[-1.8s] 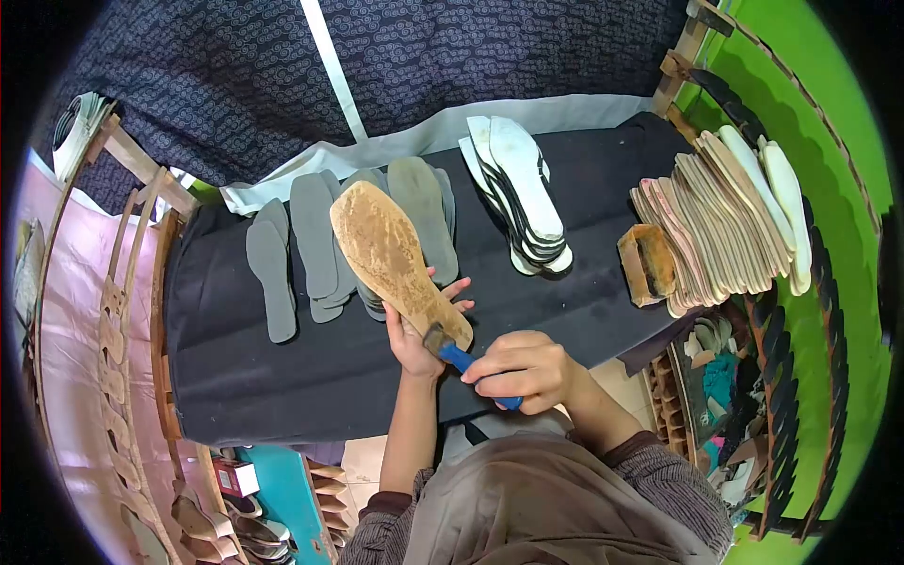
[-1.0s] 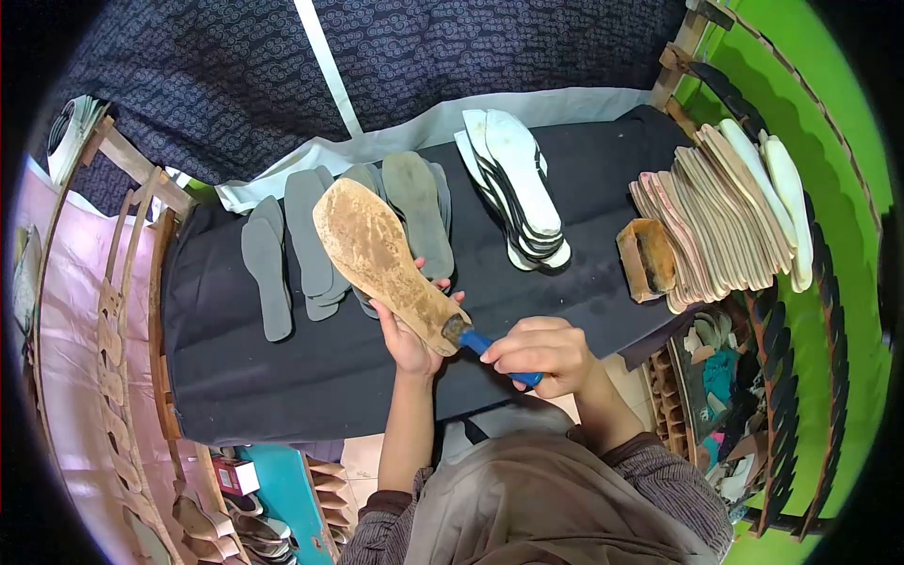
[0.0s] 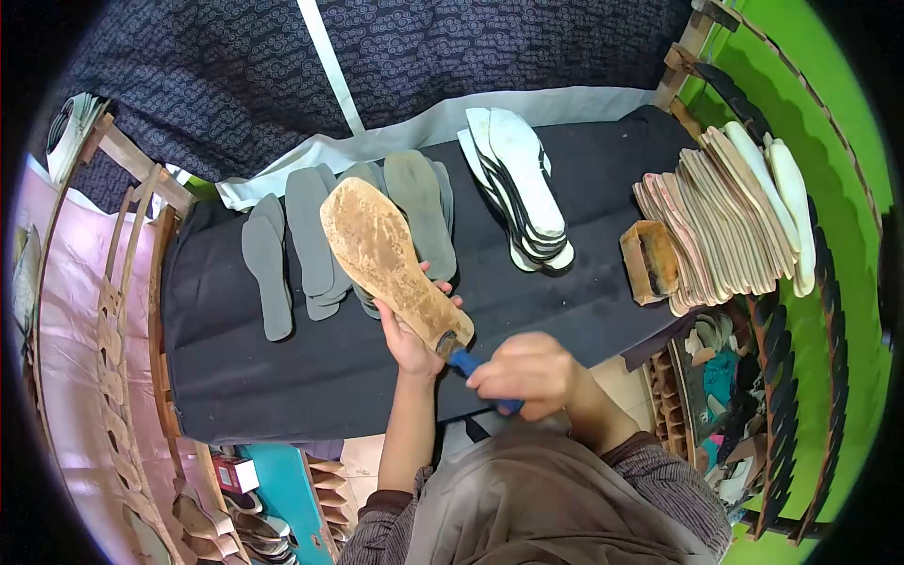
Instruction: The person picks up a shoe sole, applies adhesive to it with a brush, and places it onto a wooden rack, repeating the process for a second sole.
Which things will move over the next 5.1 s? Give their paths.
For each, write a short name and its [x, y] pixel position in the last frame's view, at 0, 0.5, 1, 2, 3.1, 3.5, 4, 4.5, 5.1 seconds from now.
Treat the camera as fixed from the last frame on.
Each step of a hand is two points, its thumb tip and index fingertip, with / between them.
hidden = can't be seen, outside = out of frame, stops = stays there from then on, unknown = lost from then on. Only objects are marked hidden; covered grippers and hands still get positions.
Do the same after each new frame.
tan shoe sole: [391, 266] [391, 266] [390, 267] [397, 267] [410, 269] [443, 265] [461, 267] [451, 270] [442, 269]
blue-handled glue brush: [473, 370] [494, 352] [500, 362] [492, 351] [493, 379] [472, 346] [465, 326] [558, 329] [661, 275]
right hand: [506, 389]/[485, 385] [515, 375]/[505, 366] [517, 375]/[508, 366] [512, 373]/[507, 363] [528, 385]/[502, 386] [499, 378]/[488, 369] [492, 365]/[478, 352] [588, 362]/[585, 342] [668, 288]/[666, 269]

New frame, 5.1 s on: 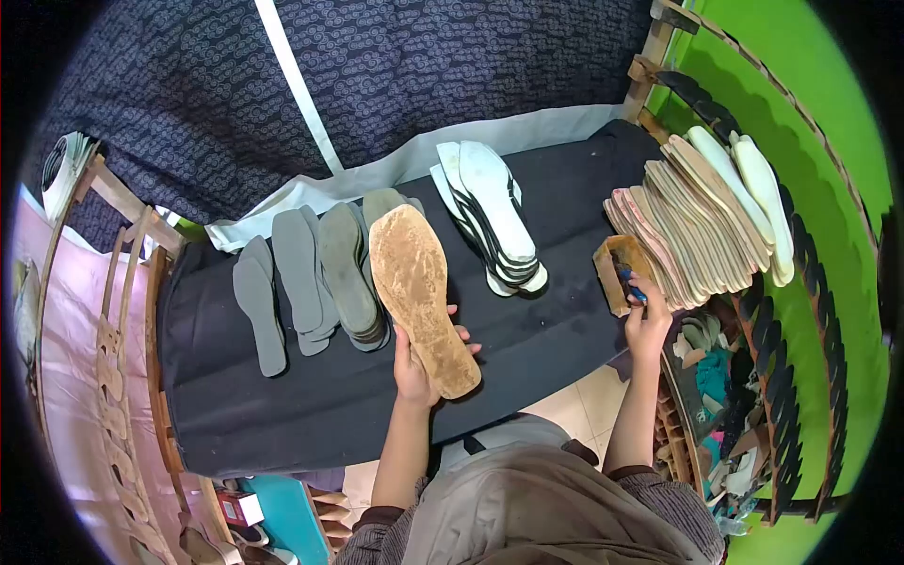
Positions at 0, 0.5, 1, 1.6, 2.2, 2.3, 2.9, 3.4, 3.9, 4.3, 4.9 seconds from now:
tan shoe sole: [421, 301] [406, 301] [257, 373] [95, 317] [102, 301] [103, 303] [110, 303] [110, 303] [110, 303] [110, 303] hidden
gray insole: [297, 270] [297, 270] [297, 270] [297, 270] [297, 270] [297, 270] [297, 270] [297, 270] [295, 263] [265, 294] [261, 305]
left hand: [393, 324]/[438, 298] [385, 328]/[394, 294] [264, 414]/[251, 377] [154, 428]/[148, 410] [149, 430]/[148, 414] [149, 428]/[148, 413] [154, 416]/[155, 397] [258, 353]/[251, 341] [328, 309]/[285, 294] [296, 313]/[252, 305] [481, 303]/[499, 290]
right hand: [641, 298]/[636, 280] [544, 353]/[565, 308] [342, 426]/[319, 361] [121, 348]/[112, 305] [114, 318]/[111, 287] [115, 318]/[113, 288] [121, 308]/[117, 285] [256, 365]/[257, 355] [416, 358]/[421, 346] [455, 357]/[460, 343] [500, 328]/[541, 269]

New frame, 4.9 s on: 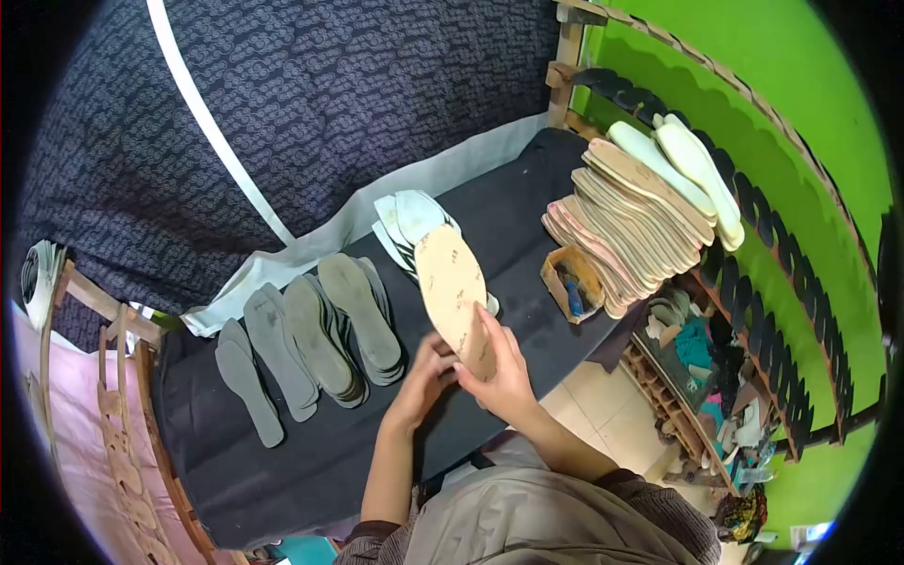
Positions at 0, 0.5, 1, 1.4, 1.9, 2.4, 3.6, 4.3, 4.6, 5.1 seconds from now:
blue-handled glue brush: [572, 294] [572, 294] [582, 292] [590, 299] [427, 353] [438, 344] [437, 380] [440, 382] [449, 379] [452, 375]
tan shoe sole: [455, 299] [422, 343] [423, 344] [428, 346] [440, 343] [441, 346] [422, 343] [417, 341] [412, 340] [409, 342]
left hand: [436, 349]/[452, 332] [372, 342]/[434, 320] [376, 343]/[440, 323] [382, 343]/[445, 324] [395, 345]/[418, 321] [402, 347]/[414, 317] [374, 350]/[431, 330] [373, 350]/[429, 330] [370, 351]/[429, 334] [362, 355]/[413, 327]
right hand: [457, 367]/[482, 308] [551, 329]/[572, 290] [575, 301]/[580, 283] [584, 309]/[582, 288] [446, 380]/[429, 362] [445, 373]/[435, 355] [457, 401]/[441, 381] [467, 416]/[442, 392] [468, 409]/[448, 385] [465, 398]/[448, 381]

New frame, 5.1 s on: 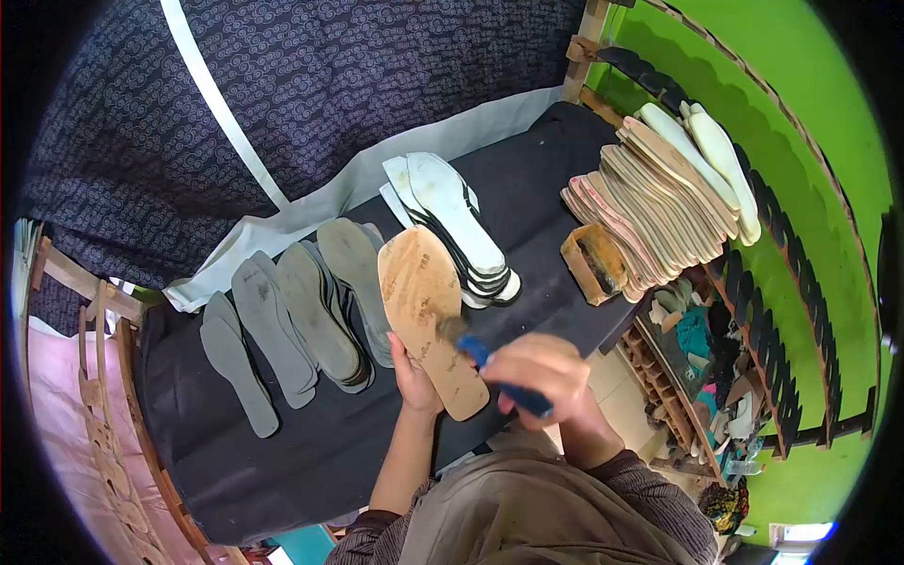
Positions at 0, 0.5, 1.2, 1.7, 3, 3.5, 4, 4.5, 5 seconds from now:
blue-handled glue brush: [489, 363] [456, 396] [459, 362] [468, 379] [460, 398] [467, 372] [473, 390] [488, 351] [497, 374]
tan shoe sole: [428, 322] [424, 320] [447, 320] [448, 322] [405, 316] [406, 318] [411, 304] [418, 307] [419, 306]
left hand: [372, 337]/[433, 304] [380, 333]/[447, 313] [403, 335]/[436, 326] [410, 342]/[435, 314] [373, 337]/[409, 298] [374, 336]/[406, 295] [386, 326]/[426, 291] stops
right hand: [504, 390]/[492, 372] [471, 429]/[457, 411] [472, 392]/[463, 375] [480, 405]/[470, 381] [474, 423]/[465, 404] [486, 402]/[472, 381] [499, 405]/[477, 394] [493, 382]/[490, 366] [508, 396]/[498, 379]

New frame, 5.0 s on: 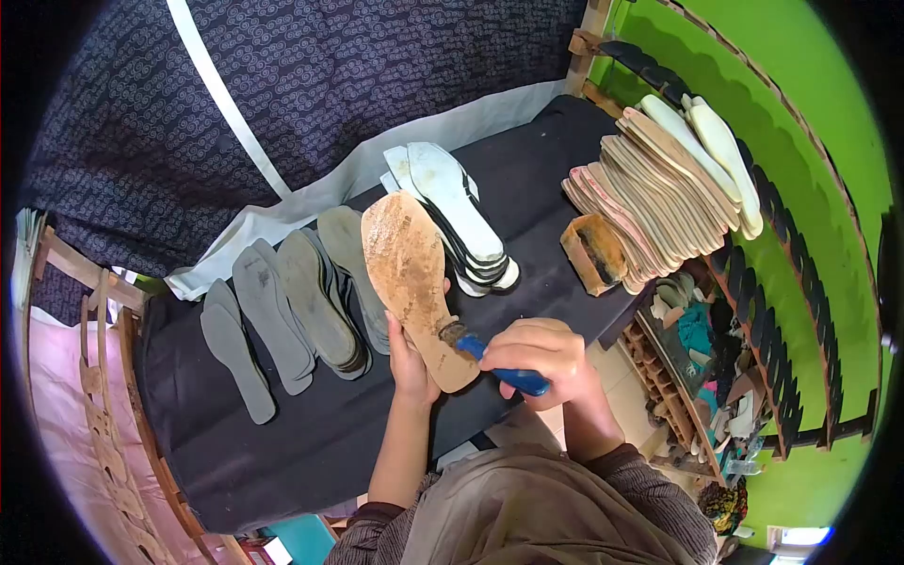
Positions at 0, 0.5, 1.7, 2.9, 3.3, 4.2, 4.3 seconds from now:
blue-handled glue brush: [490, 357] [502, 309] [477, 364] [456, 374] [469, 381] [487, 369] [471, 395]
tan shoe sole: [415, 291] [422, 289] [400, 290] [378, 295] [374, 294] [396, 293] [401, 291]
left hand: [378, 310]/[420, 279] [383, 313]/[436, 288] [378, 322]/[409, 281] [362, 333]/[384, 285] [356, 331]/[377, 284] [368, 318]/[397, 279] [372, 316]/[404, 279]
right hand: [502, 380]/[491, 361] [502, 333]/[500, 314] [489, 400]/[478, 373] [451, 390]/[455, 367] [464, 392]/[463, 372] [482, 388]/[486, 369] [473, 415]/[471, 399]

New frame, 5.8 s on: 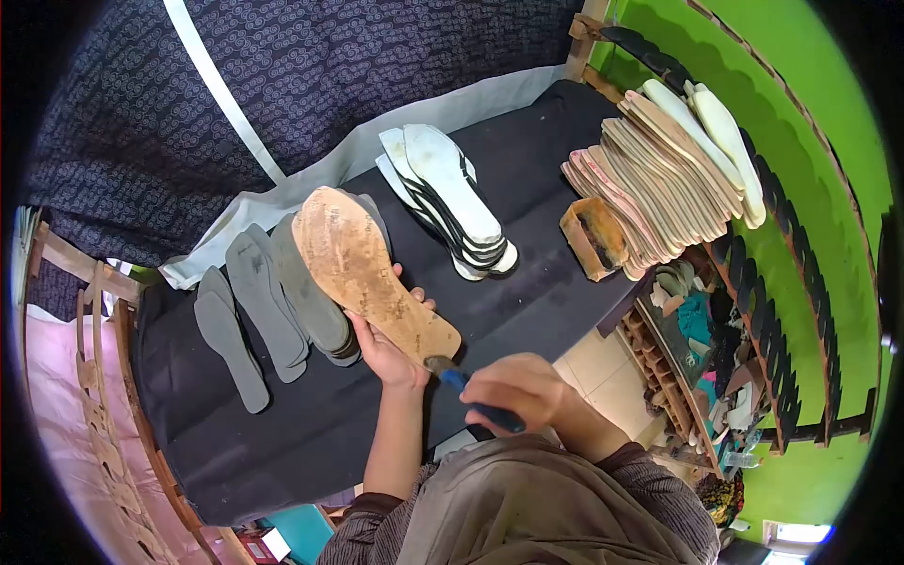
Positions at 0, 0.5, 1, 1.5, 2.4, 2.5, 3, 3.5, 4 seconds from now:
blue-handled glue brush: [472, 391] [495, 358] [483, 365] [477, 368] [490, 372] [521, 354] [621, 242] [608, 259] [608, 259]
tan shoe sole: [369, 278] [358, 287] [374, 279] [383, 277] [363, 283] [367, 282] [427, 279] [415, 355] [315, 488]
left hand: [346, 309]/[371, 265] [335, 319]/[358, 272] [350, 307]/[381, 266] [354, 303]/[386, 266] [342, 314]/[374, 275] [343, 314]/[378, 276] [388, 297]/[445, 281] [378, 380]/[424, 335] [321, 518]/[312, 466]
right hand: [475, 404]/[474, 388] [485, 375]/[496, 358] [474, 382]/[480, 363] [470, 387]/[478, 366] [482, 387]/[487, 371] [511, 363]/[521, 349] [617, 247]/[624, 237] [617, 294]/[638, 258] [407, 521]/[370, 468]

